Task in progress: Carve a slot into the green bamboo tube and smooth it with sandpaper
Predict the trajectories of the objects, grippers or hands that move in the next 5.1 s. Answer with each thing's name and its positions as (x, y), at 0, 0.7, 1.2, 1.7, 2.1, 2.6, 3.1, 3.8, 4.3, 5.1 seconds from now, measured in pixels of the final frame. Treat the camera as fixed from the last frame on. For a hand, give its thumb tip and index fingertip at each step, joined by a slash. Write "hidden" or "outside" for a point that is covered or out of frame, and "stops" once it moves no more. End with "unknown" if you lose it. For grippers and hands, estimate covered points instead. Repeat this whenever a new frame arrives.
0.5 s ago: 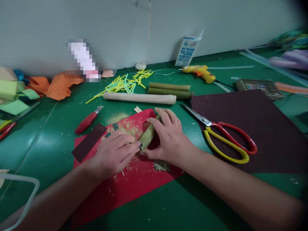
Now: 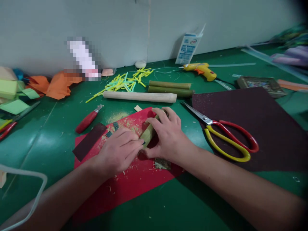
small folded sandpaper piece: (143, 143) (143, 139) (141, 143) (146, 138) (141, 142) (140, 138) (142, 142) (140, 141) (144, 140) (139, 137)
left hand: (138, 149)/(143, 147) (140, 142)/(145, 138) (138, 145)/(145, 140) (141, 144)/(146, 141) (138, 143)/(144, 139) (133, 147)/(142, 141) (136, 147)/(144, 142) (137, 144)/(145, 139) (139, 144)/(146, 141) (134, 140)/(141, 136)
right hand: (144, 148)/(147, 124) (144, 147)/(148, 122) (145, 148)/(148, 122) (146, 147)/(148, 123) (145, 147)/(148, 123) (140, 151)/(143, 114) (145, 148)/(149, 126) (144, 149)/(148, 127) (144, 149)/(148, 127) (141, 153)/(145, 126)

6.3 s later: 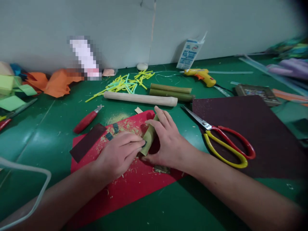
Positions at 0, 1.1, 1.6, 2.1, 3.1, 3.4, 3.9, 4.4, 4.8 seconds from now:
green bamboo tube with slot: (150, 135) (150, 136) (149, 136) (149, 137) (150, 136) (150, 137) (147, 150) stops
small folded sandpaper piece: (144, 144) (143, 144) (144, 144) (143, 145) (147, 141) (147, 144) (149, 162) (143, 134) (151, 150)
left hand: (140, 150)/(148, 146) (141, 145)/(147, 143) (142, 147)/(147, 143) (140, 152)/(147, 144) (140, 149)/(149, 142) (141, 150)/(150, 143) (140, 165)/(151, 160) (137, 140)/(145, 132) (144, 159)/(153, 155)
right hand: (146, 155)/(147, 125) (146, 155)/(149, 119) (142, 160)/(149, 119) (143, 157)/(150, 119) (143, 162)/(151, 115) (143, 162)/(152, 114) (152, 177)/(143, 121) (158, 180)/(143, 121) (158, 180)/(142, 122)

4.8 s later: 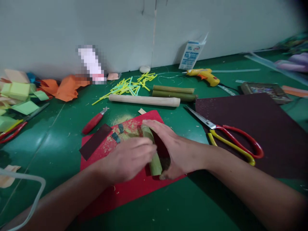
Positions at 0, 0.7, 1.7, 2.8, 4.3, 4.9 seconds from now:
green bamboo tube with slot: (152, 150) (152, 149) (151, 151) (154, 152) (156, 151) (156, 130)
small folded sandpaper piece: (154, 149) (159, 158) (149, 140) (156, 144) (154, 143) (148, 141)
left hand: (147, 158)/(156, 154) (151, 161)/(159, 156) (145, 146)/(152, 143) (153, 156)/(160, 152) (152, 148)/(157, 144) (143, 146)/(150, 141)
right hand: (161, 178)/(145, 122) (162, 180)/(145, 123) (161, 183)/(147, 121) (166, 184)/(146, 125) (166, 182)/(147, 124) (149, 151)/(163, 107)

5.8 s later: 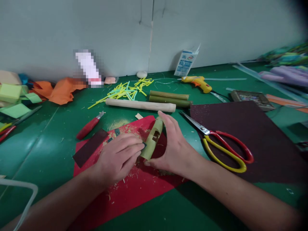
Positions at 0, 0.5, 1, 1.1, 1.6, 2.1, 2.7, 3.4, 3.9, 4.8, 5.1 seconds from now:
green bamboo tube with slot: (153, 138) (147, 140) (148, 141) (148, 141) (146, 143) (145, 144) (149, 154) (146, 155) (148, 156) (146, 153) (147, 153)
small folded sandpaper piece: (144, 146) (142, 147) (146, 144) (147, 141) (130, 156) (123, 157) (147, 147) (145, 147) (144, 141) stops
left hand: (138, 153)/(146, 147) (139, 151)/(145, 147) (142, 149)/(150, 145) (143, 148)/(151, 144) (138, 136)/(142, 135) (135, 135)/(135, 131) (142, 156)/(149, 153) (139, 154)/(146, 149) (137, 150)/(145, 144) (141, 145)/(145, 142) (141, 147)/(146, 144)
right hand: (147, 160)/(160, 112) (142, 162)/(152, 118) (146, 160)/(153, 117) (146, 159)/(152, 118) (145, 160)/(152, 118) (145, 166)/(149, 117) (159, 182)/(145, 126) (156, 186)/(142, 127) (156, 187)/(144, 125) (154, 181)/(142, 125) (155, 182)/(142, 125)

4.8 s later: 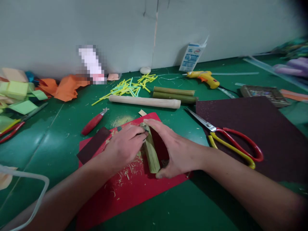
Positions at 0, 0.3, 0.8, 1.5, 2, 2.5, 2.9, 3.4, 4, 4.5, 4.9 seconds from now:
small folded sandpaper piece: (146, 133) (146, 135) (148, 147) (151, 150) (148, 139) (149, 138) (150, 138) (157, 152) (157, 163) stops
left hand: (145, 141)/(148, 138) (145, 143)/(149, 140) (147, 153)/(152, 150) (149, 155)/(155, 152) (146, 151)/(152, 150) (148, 153)/(155, 154) (150, 152)/(155, 149) (153, 160)/(160, 158) (150, 162)/(157, 161) (148, 157)/(155, 158) (149, 156)/(155, 155)
right hand: (158, 176)/(146, 121) (159, 177)/(145, 121) (159, 177)/(145, 123) (161, 178)/(145, 124) (162, 178)/(146, 122) (163, 178)/(147, 123) (164, 176)/(148, 123) (162, 178)/(148, 122) (163, 183)/(146, 126) stops

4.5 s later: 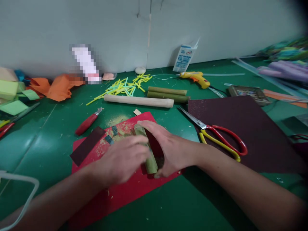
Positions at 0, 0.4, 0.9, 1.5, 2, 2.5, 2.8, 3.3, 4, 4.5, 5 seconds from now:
small folded sandpaper piece: (151, 160) (151, 161) (152, 162) (153, 162) (146, 146) (141, 132) (140, 131) (147, 141) (147, 143) hidden hidden
left hand: (142, 154)/(148, 155) (143, 153)/(149, 152) (142, 157)/(150, 158) (142, 159)/(150, 160) (142, 156)/(149, 155) (139, 148)/(145, 146) (139, 148)/(145, 146) (140, 147)/(148, 143) (144, 153)/(149, 149) (145, 154)/(150, 151) (145, 157)/(151, 154)

